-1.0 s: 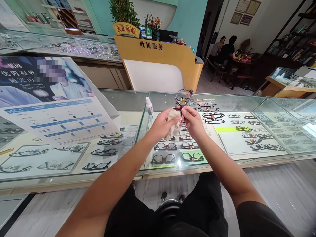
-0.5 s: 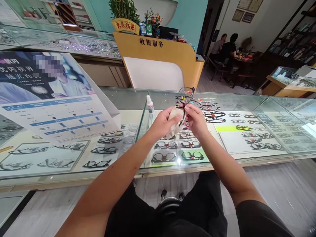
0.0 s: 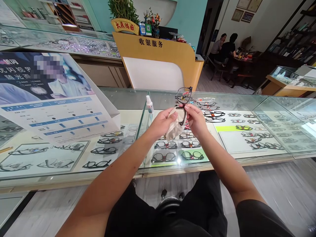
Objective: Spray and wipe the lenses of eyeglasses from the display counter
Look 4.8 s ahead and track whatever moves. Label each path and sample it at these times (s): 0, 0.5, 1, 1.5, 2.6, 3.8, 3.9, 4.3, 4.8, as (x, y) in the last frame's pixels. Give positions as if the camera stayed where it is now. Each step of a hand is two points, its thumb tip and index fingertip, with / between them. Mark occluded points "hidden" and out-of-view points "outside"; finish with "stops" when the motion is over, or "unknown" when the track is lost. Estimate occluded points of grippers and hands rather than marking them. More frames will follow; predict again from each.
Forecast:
dark-framed eyeglasses with red tag: (184, 106) (182, 107) (180, 108) (178, 107) (199, 97) (175, 114) stops
beige cleaning cloth: (174, 124) (174, 123) (172, 122) (170, 119) (167, 118) (158, 127) (159, 127) (158, 128) (159, 131)
left hand: (183, 112)/(183, 114) (180, 108)/(181, 113) (179, 107)/(178, 112) (180, 109)/(178, 111) (167, 100)/(168, 107) (168, 108)/(168, 117) (169, 109)/(168, 117) (168, 113)/(167, 123) (170, 116)/(173, 124)
right hand: (184, 107)/(182, 110) (181, 109)/(180, 111) (179, 111)/(178, 111) (178, 111)/(177, 111) (195, 101)/(194, 103) (180, 116)/(174, 115) (180, 116)/(174, 115) (182, 115)/(174, 113) (181, 116)/(172, 115)

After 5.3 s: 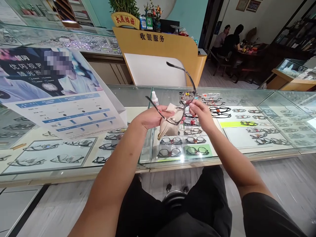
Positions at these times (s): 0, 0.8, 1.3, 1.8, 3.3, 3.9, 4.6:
dark-framed eyeglasses with red tag: (184, 107) (190, 101) (188, 104) (186, 111) (190, 103) (189, 104) (188, 104)
beige cleaning cloth: (169, 122) (175, 117) (178, 114) (179, 122) (184, 116) stops
left hand: (179, 114)/(181, 116) (178, 105)/(178, 105) (175, 96)/(180, 105) (183, 120)/(174, 119) (186, 108)/(180, 107) (191, 116)/(189, 112) (190, 114)/(188, 107)
right hand: (188, 103)/(187, 107) (192, 100)/(189, 102) (190, 104)/(187, 106) (186, 111)/(187, 113) (193, 102)/(190, 106) (190, 103)/(188, 107) (189, 103)/(185, 105)

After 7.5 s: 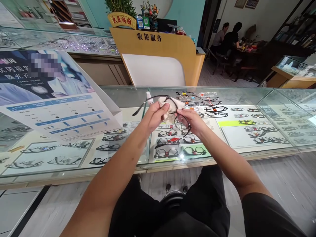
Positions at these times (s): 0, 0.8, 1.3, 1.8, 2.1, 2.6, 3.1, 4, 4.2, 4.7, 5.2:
dark-framed eyeglasses with red tag: (176, 113) (192, 102) (200, 93) (198, 95) (190, 98) (192, 97) (184, 92) (177, 90) (179, 88) (174, 91) (172, 93)
beige cleaning cloth: (171, 107) (162, 106) (181, 132) (186, 139) stops
left hand: (173, 104)/(170, 108) (163, 95)/(159, 105) (184, 133)/(178, 134) (187, 121)/(188, 108) (178, 110)/(178, 109) (168, 102)/(168, 103) (161, 101)/(160, 102) (158, 97)/(159, 100) (160, 93)/(164, 96) (152, 95)/(149, 89) (150, 95)/(148, 91)
right hand: (176, 110)/(175, 114) (195, 98)/(191, 101) (203, 91)/(200, 95) (201, 93)/(198, 96) (194, 96)/(191, 98) (214, 94)/(219, 76) (213, 72)/(208, 65) (209, 75)/(195, 86) (209, 83)/(200, 85) (198, 92)/(195, 88) (198, 91)/(195, 90)

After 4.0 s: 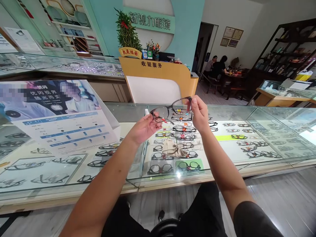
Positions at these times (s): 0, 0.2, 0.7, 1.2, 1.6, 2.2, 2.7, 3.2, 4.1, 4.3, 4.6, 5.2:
dark-framed eyeglasses with red tag: (170, 109) (172, 108) (168, 110) (167, 111) (167, 108) (174, 53) (172, 61) (172, 66) (167, 69) (167, 67) (172, 63) (170, 63)
left hand: (155, 115)/(156, 117) (156, 112)/(160, 114) (150, 113)/(148, 108) (148, 113)/(147, 110) (154, 119)/(148, 108) (159, 75)/(136, 44) (159, 75)/(145, 51) (165, 80)/(146, 58) (168, 80)/(146, 56) (163, 77)/(145, 56) stops
right hand: (193, 99)/(184, 106) (194, 104)/(189, 105) (188, 110)/(186, 107) (188, 110)/(186, 109) (183, 114)/(185, 104) (196, 72)/(208, 46) (188, 75)/(199, 60) (187, 79)/(193, 67) (182, 84)/(184, 72) (182, 81)/(185, 70) (183, 77)/(194, 58) (184, 76)/(195, 58)

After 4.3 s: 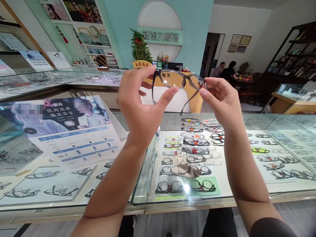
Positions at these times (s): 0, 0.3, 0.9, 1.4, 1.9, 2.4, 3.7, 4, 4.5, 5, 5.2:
dark-framed eyeglasses with red tag: (182, 79) (188, 74) (187, 75) (185, 76) (180, 78) (185, 75) (185, 83) stops
left hand: (179, 91)/(159, 69) (176, 93)/(160, 67) (176, 92)/(160, 69) (176, 91)/(157, 69) (178, 93)/(153, 68) (173, 96)/(152, 66) (183, 100)/(156, 73) (184, 99)/(163, 71) (182, 98)/(152, 68) (180, 99)/(155, 72) (180, 98)/(157, 74)
right hand: (198, 93)/(201, 80) (200, 89)/(212, 68) (202, 89)/(216, 68) (200, 91)/(210, 72) (196, 95)/(196, 79) (199, 92)/(213, 69) (199, 90)/(203, 79) (205, 88)/(207, 79) (216, 84)/(212, 79) (214, 82)/(209, 83) (213, 82)/(208, 86)

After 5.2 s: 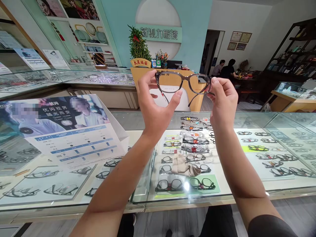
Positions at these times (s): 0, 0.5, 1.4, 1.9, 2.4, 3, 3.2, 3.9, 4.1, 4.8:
dark-framed eyeglasses with red tag: (184, 81) (186, 82) (181, 86) (183, 92) (185, 94) (189, 89) (185, 88) (190, 102) (197, 113) (228, 147)
left hand: (179, 96)/(155, 71) (182, 98)/(156, 68) (177, 97)/(156, 70) (184, 104)/(165, 70) (189, 106)/(174, 74) (183, 94)/(179, 100) (191, 97)/(187, 101) (192, 104)/(185, 108) (199, 115)/(193, 117) (225, 147)/(223, 147)
right hand: (212, 80)/(207, 83) (212, 81)/(207, 84) (209, 84)/(204, 82) (192, 95)/(191, 93) (188, 100)/(187, 101) (191, 95)/(189, 97) (187, 96)/(185, 97) (230, 104)/(242, 118) (240, 110)/(247, 122) (255, 108)/(249, 122)

